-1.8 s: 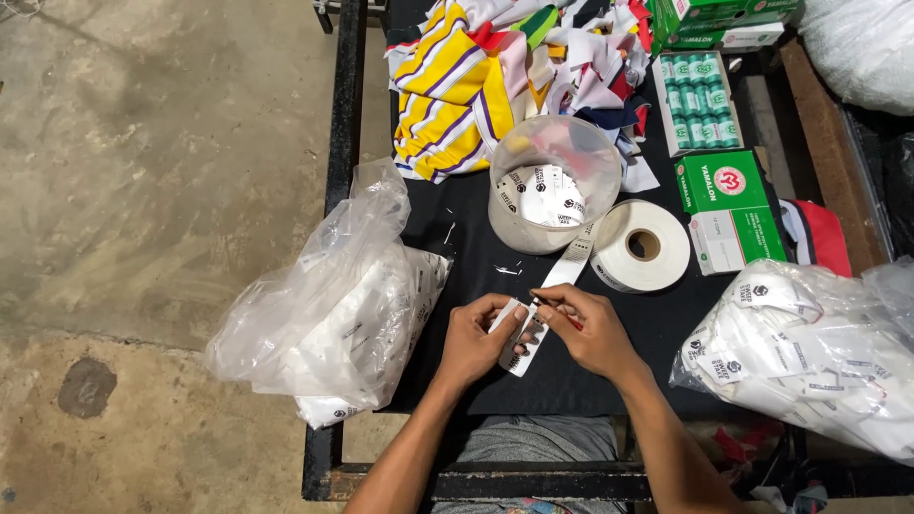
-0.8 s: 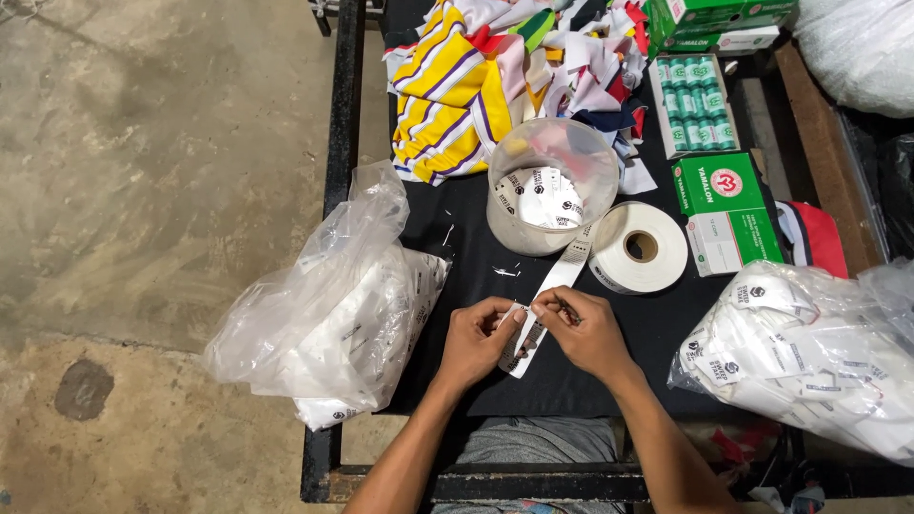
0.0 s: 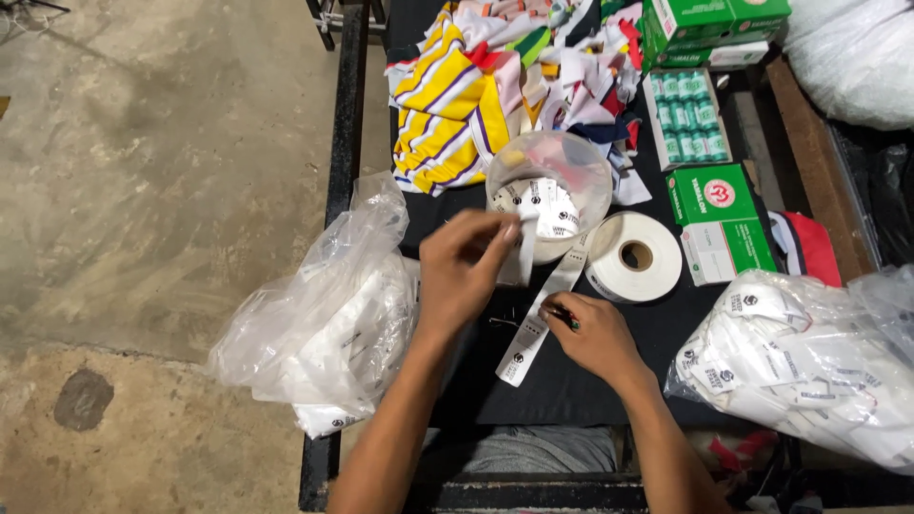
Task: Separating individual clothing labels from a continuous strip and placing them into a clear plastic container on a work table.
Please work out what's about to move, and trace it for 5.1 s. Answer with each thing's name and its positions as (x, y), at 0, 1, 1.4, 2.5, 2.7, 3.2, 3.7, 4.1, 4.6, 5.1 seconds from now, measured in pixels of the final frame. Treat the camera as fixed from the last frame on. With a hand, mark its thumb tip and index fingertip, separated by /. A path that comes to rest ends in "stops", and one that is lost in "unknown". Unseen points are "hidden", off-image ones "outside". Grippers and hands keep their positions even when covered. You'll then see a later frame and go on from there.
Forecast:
white printed label strip on a roll: (547, 303) (547, 303) (547, 303) (547, 303) (547, 303) (532, 303) (539, 293) (526, 300) (534, 297) (555, 304)
white clothing label: (517, 251) (550, 217) (553, 211) (543, 209) stops
small black thread snips: (561, 316) (559, 316) (559, 316) (563, 314) (563, 313) (557, 317) (572, 315) (585, 300) (603, 293) (638, 303)
left hand: (516, 226)/(516, 217) (564, 199)/(574, 196) (528, 186)/(542, 176) outside (691, 465)/(699, 423) (473, 285)/(481, 257) (518, 328)/(513, 293) (510, 322)/(506, 294) (519, 346)/(528, 335) (525, 346)/(541, 342)
right hand: (548, 306)/(543, 308) (543, 306)/(543, 312) (543, 309)/(544, 314) (547, 312)/(539, 307) (548, 311)/(541, 304) (543, 316)/(537, 304) (544, 306)/(537, 301) (560, 291)/(553, 278) (574, 282)/(582, 249) (615, 275)/(616, 254)

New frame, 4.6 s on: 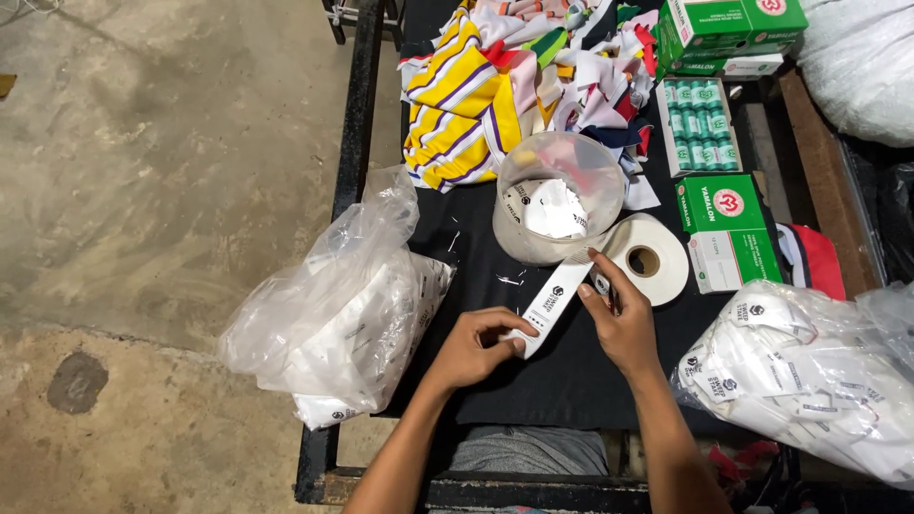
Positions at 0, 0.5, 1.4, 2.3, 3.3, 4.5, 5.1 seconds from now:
white printed label strip on a roll: (557, 293) (581, 296) (575, 277) (565, 279) (566, 275) (574, 281) (571, 288)
small black thread snips: (611, 297) (646, 308) (628, 311) (573, 317) (584, 316) (577, 321) (565, 325)
left hand: (523, 346)/(534, 334) (530, 346)/(547, 342) (529, 362)/(531, 370) (523, 333)/(515, 315) (509, 354)/(483, 372) (529, 332)/(539, 326) (526, 334)/(532, 316)
right hand: (582, 285)/(592, 252) (624, 279)/(626, 258) (594, 284)/(595, 274) (542, 311)/(526, 293) (545, 316)/(539, 292) (546, 312)/(532, 293) (548, 335)/(530, 321)

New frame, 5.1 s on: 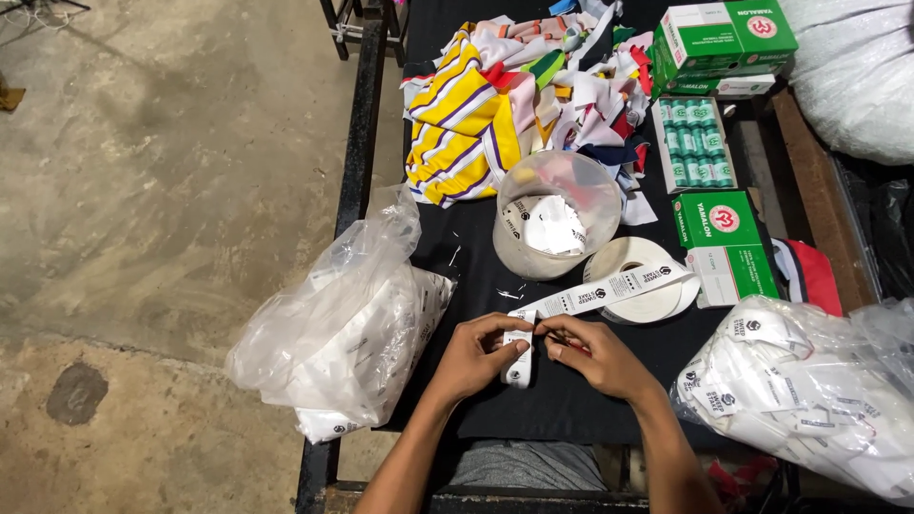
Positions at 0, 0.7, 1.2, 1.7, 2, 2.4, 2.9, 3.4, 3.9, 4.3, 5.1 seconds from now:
right hand: (549, 348)/(532, 334) (548, 350)/(540, 345) (547, 349)/(538, 350) stops

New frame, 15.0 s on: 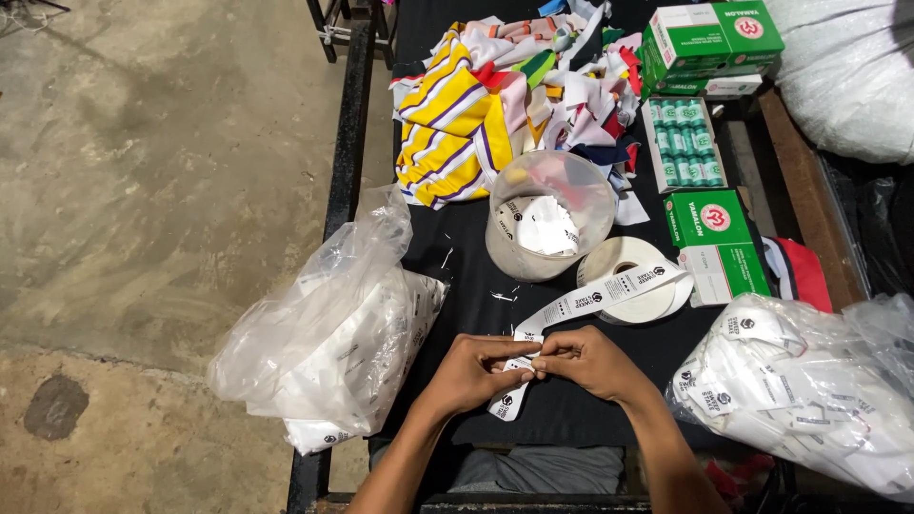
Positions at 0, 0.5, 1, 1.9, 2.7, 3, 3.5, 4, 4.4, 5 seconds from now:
white printed label strip on a roll: (573, 304) (574, 303) (574, 303) (574, 301) (574, 303) (575, 297) (583, 293) stops
white clothing label: hidden hidden hidden hidden hidden (507, 391) (510, 385) (505, 355) (510, 356) (517, 365)
left hand: (529, 376)/(540, 346) (528, 377)/(542, 344) (534, 376)/(540, 342) (534, 371)/(542, 337) (536, 376)/(542, 331) (533, 379)/(538, 324) (523, 370)/(524, 315) (518, 347)/(517, 324) (521, 345)/(520, 338) (528, 359)/(524, 330)
right hand: (531, 360)/(529, 366) (531, 362)/(530, 369) (530, 363)/(538, 375) (529, 360)/(534, 370) (527, 359)/(532, 367) (535, 359)/(533, 362) (539, 357)/(530, 353) (551, 352)/(541, 335) (530, 341)/(527, 341) (526, 347)/(524, 351)

